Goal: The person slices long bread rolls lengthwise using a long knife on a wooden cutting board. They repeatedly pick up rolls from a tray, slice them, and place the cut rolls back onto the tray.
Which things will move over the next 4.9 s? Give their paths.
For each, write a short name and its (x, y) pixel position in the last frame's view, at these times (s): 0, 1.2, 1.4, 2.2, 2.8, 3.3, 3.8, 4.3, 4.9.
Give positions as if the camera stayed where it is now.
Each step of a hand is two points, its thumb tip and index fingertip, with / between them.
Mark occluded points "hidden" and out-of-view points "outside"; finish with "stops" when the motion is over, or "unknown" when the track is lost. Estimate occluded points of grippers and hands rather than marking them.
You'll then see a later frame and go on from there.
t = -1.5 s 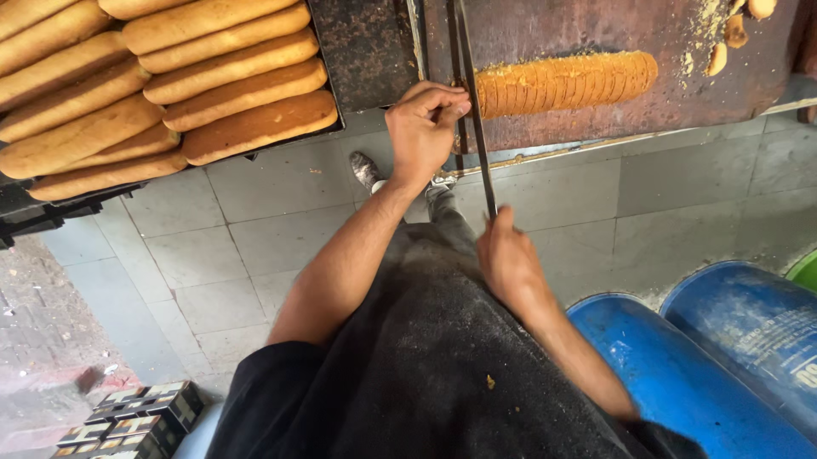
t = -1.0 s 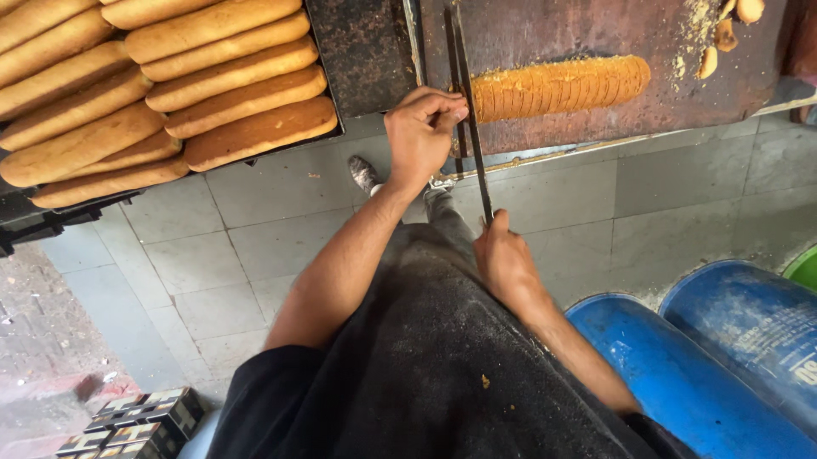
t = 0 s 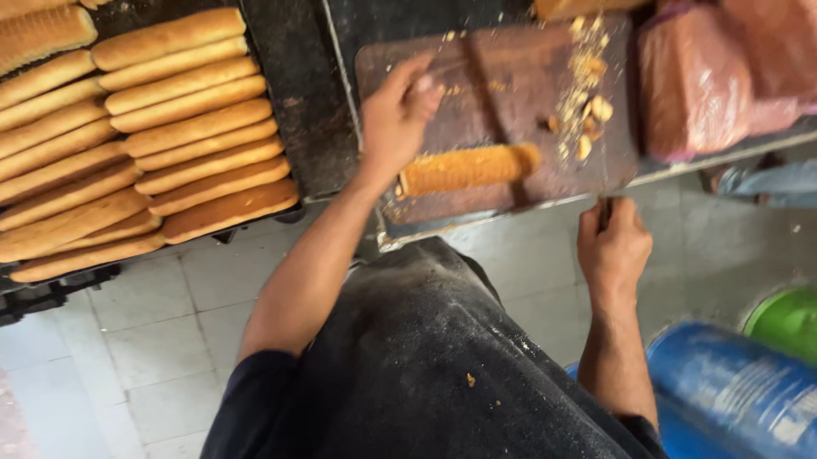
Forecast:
long knife: (603, 159) (527, 58) (527, 58) (527, 58) (527, 58) (527, 58) (595, 59) (578, 86) (488, 221)
sliced bread roll: (468, 170) (440, 174) (377, 148) (184, 13) (197, 17) (222, 14) stops
left hand: (433, 82)/(434, 56) (393, 189)/(395, 160) (327, 174)/(327, 135) (145, 53)/outside (142, 47)/(133, 25) (118, 91)/(88, 41) (365, 195)/(352, 159) (454, 268)/(441, 238) (414, 261)/(403, 248)
right hand: (596, 205)/(608, 205) (470, 192)/(467, 149) (412, 164)/(404, 119) (220, 20)/outside (221, 9)/outside (239, 97)/(238, 89) (613, 100)/(641, 82) (625, 155)/(639, 127) (551, 292)/(540, 263)

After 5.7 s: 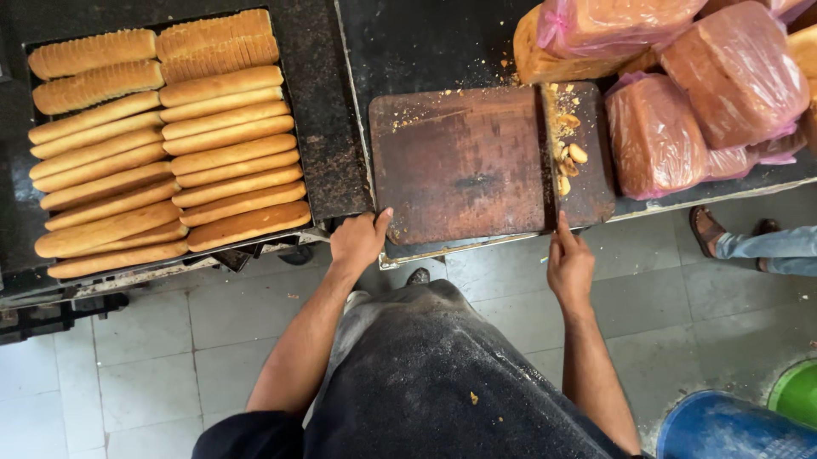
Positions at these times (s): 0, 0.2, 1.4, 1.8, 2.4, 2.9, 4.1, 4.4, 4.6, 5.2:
long knife: (551, 168) (527, 184) (547, 150) stops
long golden bread roll: (94, 117) (94, 117) (94, 117) (94, 117) (94, 117) (94, 117) (138, 157) (141, 166) (122, 171) (58, 222)
long golden bread roll: (221, 85) (221, 85) (221, 85) (221, 85) (221, 85) (221, 85) (221, 85) (246, 109) (232, 107) (199, 107)
left hand: (390, 212)/(374, 229) (389, 210)/(378, 224) (322, 251)/(318, 246) (251, 237)/(253, 223) (176, 214)/(178, 206) (186, 214)/(189, 203) (150, 156)/(119, 133) (153, 177)/(133, 145) (132, 178)/(116, 148) (49, 226)/(42, 217)
right hand: (551, 240)/(555, 215) (547, 251)/(549, 225) (423, 184)/(424, 169) (202, 127)/(179, 90) (229, 128)/(194, 90) (225, 131)/(187, 90) (233, 116)/(233, 92) (227, 114)/(231, 92) (210, 116)/(211, 97) (148, 147)/(154, 127)

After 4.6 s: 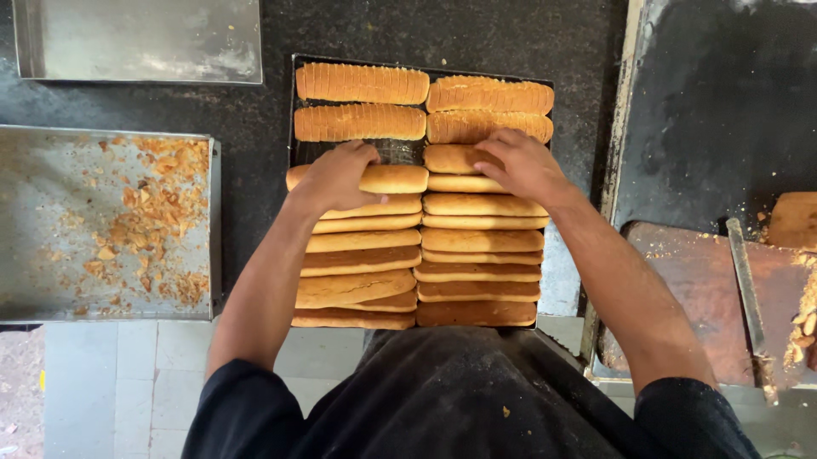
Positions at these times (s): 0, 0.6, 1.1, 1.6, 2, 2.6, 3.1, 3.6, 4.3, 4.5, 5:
long golden bread roll: (356, 179) (317, 229) (320, 237) (409, 242) (557, 260) (721, 147) (735, 168) stops
long golden bread roll: (485, 159) (480, 159) (482, 163) (516, 228) (559, 257) (683, 126) (719, 156) (714, 188) stops
long cracked bread roll: (353, 171) (353, 171) (353, 171) (353, 171) (353, 171) (353, 171) (353, 171) (334, 174) (380, 160) (403, 161) (509, 242)
long golden bread roll: (484, 184) (484, 184) (484, 184) (484, 184) (484, 184) (484, 184) (484, 184) (474, 176) (498, 178) (545, 179) (666, 303)
left hand: (385, 200)/(374, 162) (337, 242)/(320, 223) (343, 230)/(343, 225) (405, 201)/(440, 213) (582, 241)/(594, 244) (720, 156)/(777, 133) (760, 209)/(807, 162) (379, 184)/(364, 155) (393, 182)/(389, 146) (410, 178)/(413, 156) (577, 254)/(584, 247)
right hand: (476, 167)/(478, 146) (416, 179)/(421, 157) (464, 188)/(439, 148) (488, 284)/(470, 283) (578, 344)/(547, 339) (722, 405)/(742, 388) (684, 377)/(691, 358) (505, 217)/(509, 193) (502, 199)/(501, 168) (544, 207)/(555, 175) (734, 329)/(705, 326)

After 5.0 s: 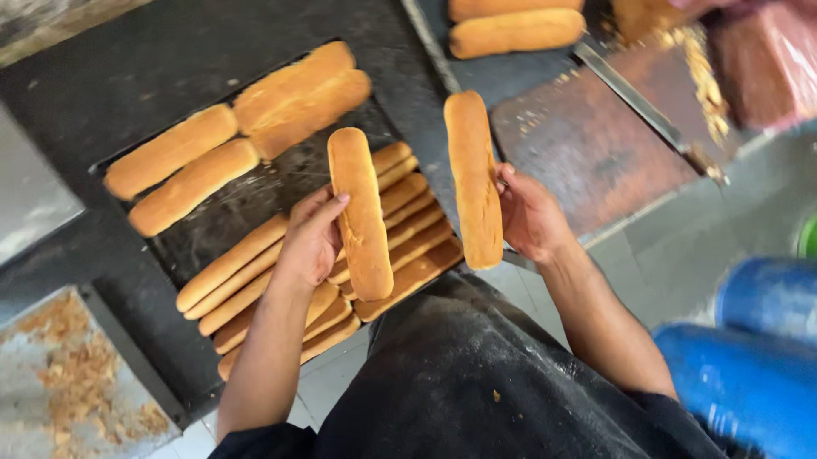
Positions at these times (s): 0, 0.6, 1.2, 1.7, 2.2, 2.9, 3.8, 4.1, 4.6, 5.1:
long knife: (648, 112) (648, 112) (648, 112) (648, 112) (581, 137) (548, 147) (579, 131) (583, 125) (553, 156) (566, 184)
long cracked bread roll: (360, 213) (511, 233) (546, 210) (522, 233) stops
long golden bread roll: (474, 180) (635, 197) (649, 178) (559, 174) (520, 188) stops
left hand: (344, 197)/(356, 186) (518, 223)/(514, 207) (554, 218)/(559, 183) (507, 213)/(502, 198) (561, 234)/(534, 189) (518, 233)/(519, 189) (523, 223)/(489, 184) (526, 231)/(484, 195) (528, 273)/(484, 249) (533, 296)/(491, 267)
right hand: (508, 167)/(493, 180) (643, 209)/(641, 187) (647, 194)/(651, 163) (565, 178)/(537, 169) (614, 145)/(616, 127) (598, 206)/(595, 176) (600, 196)/(598, 168) (602, 186)/(598, 159) (583, 215)/(580, 192) (588, 242)/(586, 217)

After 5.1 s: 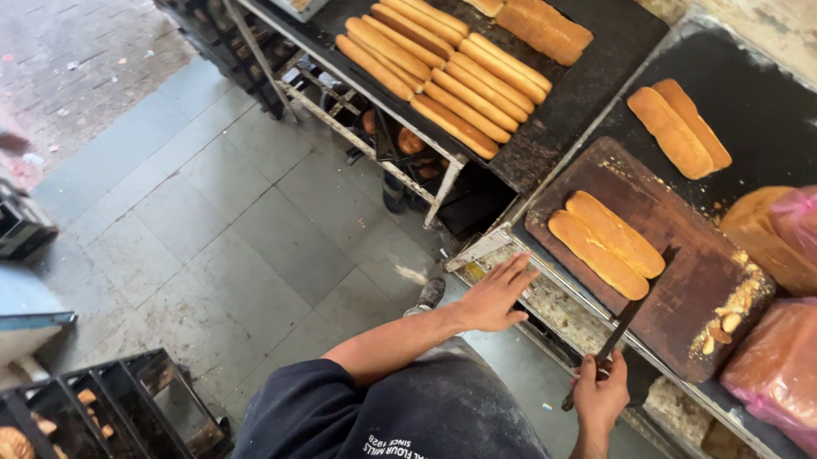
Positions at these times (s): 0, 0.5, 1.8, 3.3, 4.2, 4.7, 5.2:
long knife: (619, 329) (649, 353) (626, 344) (673, 338) (634, 338) (606, 358) (615, 432)
left hand: (523, 318)/(536, 269) (550, 297)/(577, 239) (583, 339)/(614, 295) (627, 314)/(632, 300) stops
right hand: (590, 356)/(611, 347) (569, 381)/(583, 373) (575, 389)/(594, 388) (574, 364)/(572, 373) (547, 367)/(547, 375) (538, 394)/(513, 397) (521, 446)/(511, 443)

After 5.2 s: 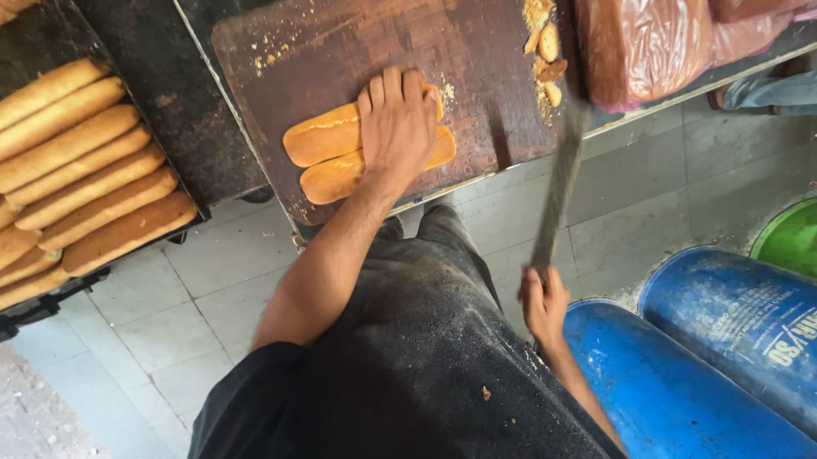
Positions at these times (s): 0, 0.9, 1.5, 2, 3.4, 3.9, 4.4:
long knife: (558, 198) (449, 139) (451, 154) (455, 176) (454, 175) (450, 170) (452, 145)
left hand: (435, 98)/(422, 82) (431, 100)/(420, 82) (429, 98)/(417, 82) (426, 98)/(415, 79) (425, 97)/(413, 68) (426, 95)/(415, 77) (427, 91)/(416, 90)
right hand: (532, 272)/(526, 275) (463, 210)/(472, 209) (465, 235)/(478, 228) (468, 259)/(480, 243) (467, 244)/(481, 236) (458, 244)/(473, 224) (456, 206)/(468, 203)

